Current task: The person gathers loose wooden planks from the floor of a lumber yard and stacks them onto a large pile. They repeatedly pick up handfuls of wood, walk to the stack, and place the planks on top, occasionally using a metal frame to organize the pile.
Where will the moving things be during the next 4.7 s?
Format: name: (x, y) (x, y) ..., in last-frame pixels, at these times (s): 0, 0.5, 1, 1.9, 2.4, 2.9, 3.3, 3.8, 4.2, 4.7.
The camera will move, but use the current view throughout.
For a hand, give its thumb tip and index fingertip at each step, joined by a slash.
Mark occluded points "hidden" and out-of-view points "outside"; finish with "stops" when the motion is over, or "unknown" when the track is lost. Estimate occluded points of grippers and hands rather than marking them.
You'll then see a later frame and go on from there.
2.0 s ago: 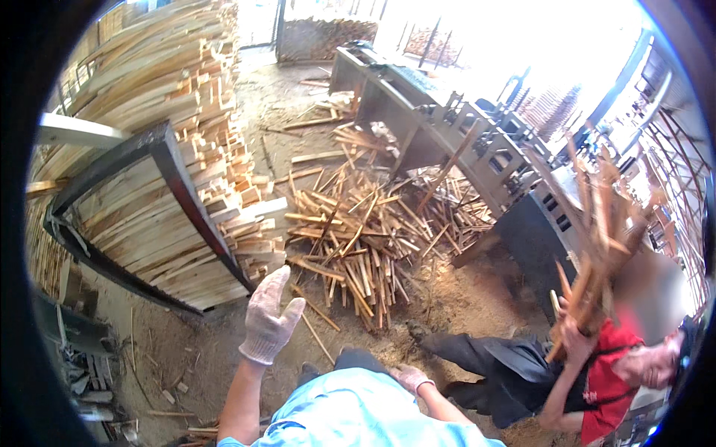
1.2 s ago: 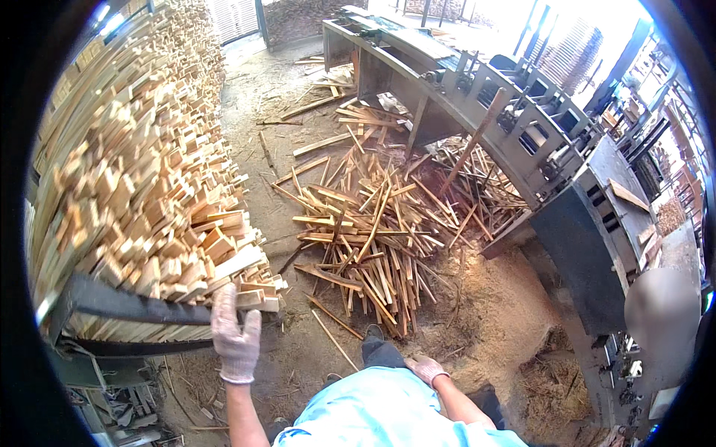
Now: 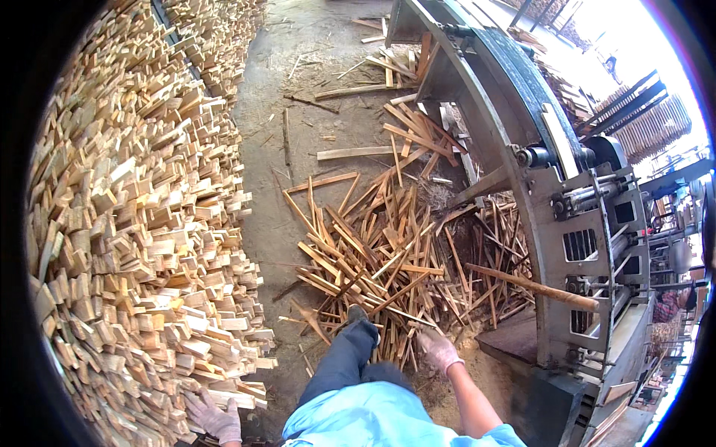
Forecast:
left hand: (234, 405)/(197, 389) (234, 397)/(202, 382) (230, 349)/(196, 338) (246, 187)/(246, 172) (350, 78)/(346, 80) (365, 109)/(361, 114) (365, 101)/(364, 105) (377, 105)/(373, 111) (369, 106)/(365, 113) (372, 108)/(366, 116)
right hand: (419, 336)/(423, 333) (445, 332)/(450, 337) (417, 281)/(423, 284) (475, 119)/(490, 121) (488, 142)/(508, 138) (437, 151)/(446, 146) (452, 148)/(458, 143) (412, 189)/(426, 194) (396, 194)/(397, 197) (396, 176)/(396, 179)

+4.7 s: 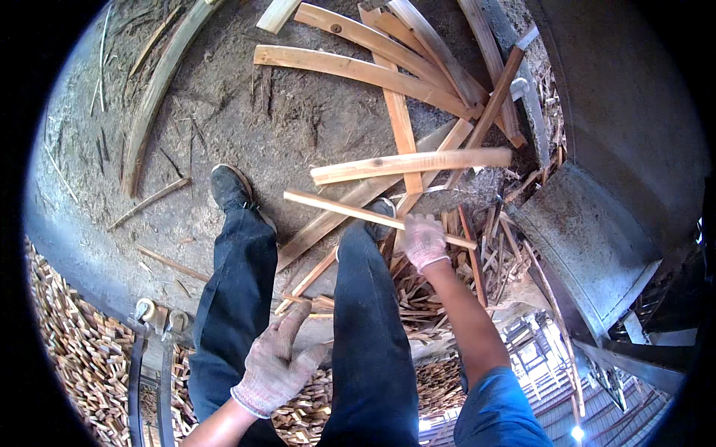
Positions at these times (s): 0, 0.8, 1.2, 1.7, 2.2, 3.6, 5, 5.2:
bundle of pale wooden planks: (392, 78) (395, 101) (389, 88) (361, 111) (344, 152) (321, 155) (290, 254) (293, 256)
thin wooden stick: (378, 219) (396, 209) (396, 209) (396, 209) (396, 209) hidden hidden hidden
dark brown wooden slat: (490, 115) (490, 115) (484, 121) (536, 163) (579, 209) hidden hidden hidden
left hand: (321, 349)/(301, 307) (382, 165)/(349, 156) (381, 120)/(380, 122) (355, 113)/(375, 119) (328, 156)/(335, 156) (323, 168)/(333, 164) (288, 246)/(316, 249) (287, 247)/(314, 247)
right hand: (410, 231)/(410, 229) (424, 164)/(429, 143) (480, 51)/(494, 53) (394, 120)/(407, 110) (432, 167)/(432, 173) (347, 158)/(364, 131) (334, 235)/(332, 242) (331, 240)/(332, 242)

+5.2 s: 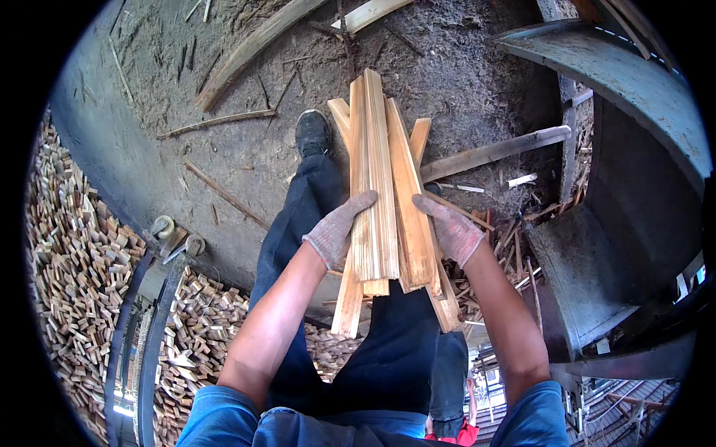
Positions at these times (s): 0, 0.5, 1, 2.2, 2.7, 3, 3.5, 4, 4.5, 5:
bundle of pale wooden planks: (386, 199) (381, 209) (319, 324) hidden outside outside hidden outside stops
left hand: (371, 193)/(385, 201) (378, 236)/(383, 222) (345, 441)/(335, 362) outside unknown
right hand: (418, 196)/(404, 200) (403, 257)/(396, 240) (384, 434)/(389, 382) unknown

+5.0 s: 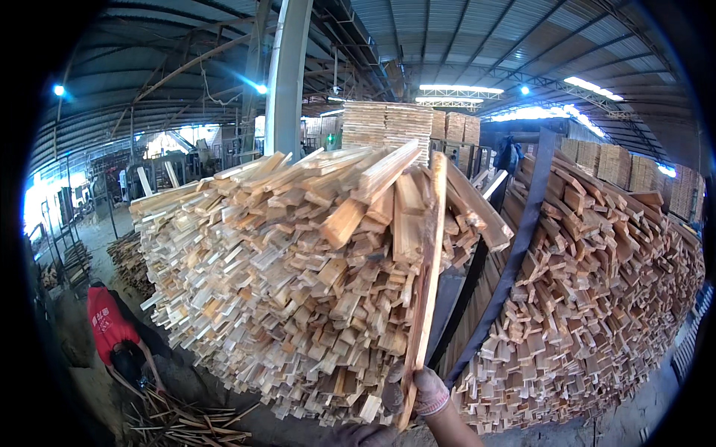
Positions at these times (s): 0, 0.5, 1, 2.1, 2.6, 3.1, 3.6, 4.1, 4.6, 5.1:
narrow bark-edged slat: (426, 291) outside outside hidden hidden hidden hidden hidden hidden hidden
left hand: outside/(390, 433) outside unknown
right hand: (423, 371)/(396, 371) outside outside (287, 433)/(295, 434) outside outside outside outside unknown

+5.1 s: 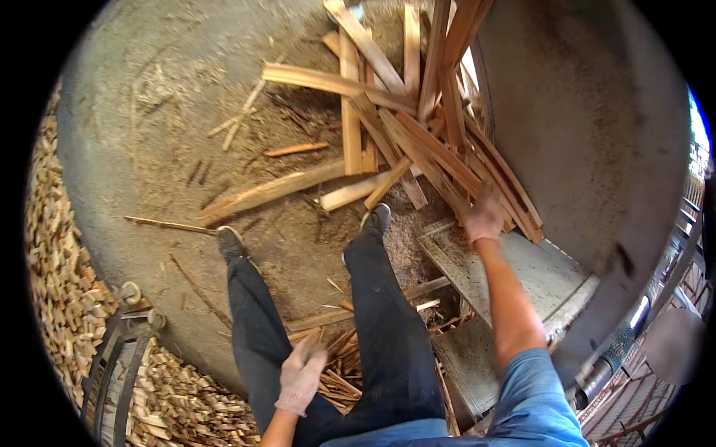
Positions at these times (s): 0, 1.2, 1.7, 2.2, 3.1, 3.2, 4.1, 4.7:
handful of wide planks: (431, 156) (435, 177) (365, 207) (238, 176) (241, 169) stops
crooked bark-covered strip: (387, 183) (387, 183) (387, 183) (387, 183) (219, 186) (214, 217) (193, 227) (155, 220)
weathered wooden plank: (378, 132) (378, 132) (378, 132) (378, 132) (368, 148) (343, 156) (216, 181) (216, 181)
thin orange wood strip: hidden (365, 115) (365, 115) (365, 115) (365, 115) (365, 115) (371, 144) (161, 209)
left hand: (320, 352)/(313, 336) (446, 189)/(454, 191) (362, 276)/(368, 265) (241, 196)/(241, 196) (243, 216)/(244, 210) (242, 243)/(242, 237) (225, 253)/(228, 250) (188, 240)/(189, 246)
right hand: (460, 203)/(483, 185) (440, 167)/(460, 156) (367, 242)/(387, 225) (301, 173)/(325, 167) (377, 165)/(384, 151) (357, 169)/(363, 154) (360, 176)/(377, 183) (305, 172)/(303, 159)

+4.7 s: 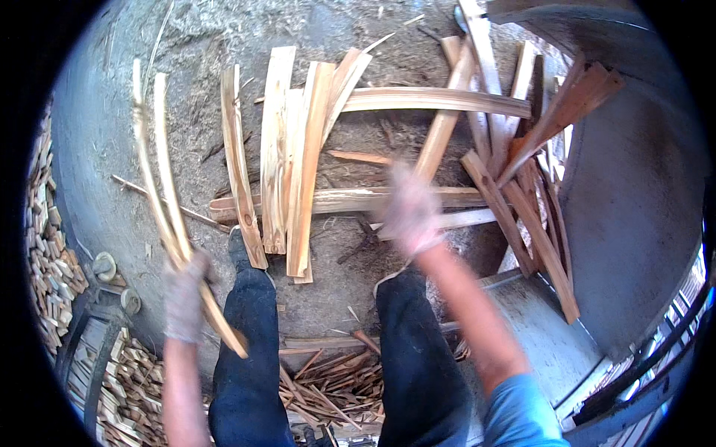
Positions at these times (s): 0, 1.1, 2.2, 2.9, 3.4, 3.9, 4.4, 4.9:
crooked bark-covered strip: (160, 212) (188, 167) stops
thin orange wood strip: (171, 196) (170, 179) stops
light orange plank: (444, 121) (444, 129) (326, 164) stops
knotted wooden plank: (500, 210) (500, 210) (489, 177) (346, 163) (344, 173) stops
whitish wooden slat: (453, 220) (453, 220) (453, 220) (453, 220) (453, 253) (373, 198) (332, 161) (332, 161)
reddish brown plank: (545, 248) (545, 248) (545, 248) (545, 248) (545, 248) (545, 248) (563, 150) (379, 144)
left hand: (206, 251)/(204, 256) (281, 178)/(245, 154) (361, 353)/(343, 320) (360, 340)/(343, 307) (356, 340)/(341, 306) (333, 297)/(309, 270) (380, 327)/(364, 291) (377, 308)/(355, 281)
right hand: (389, 199)/(394, 182) (414, 148)/(454, 146) (502, 222)/(516, 198) (402, 208)/(423, 211) (442, 242)/(444, 257) (370, 255)/(409, 230) (552, 153)/(550, 162) (515, 139)/(524, 143)

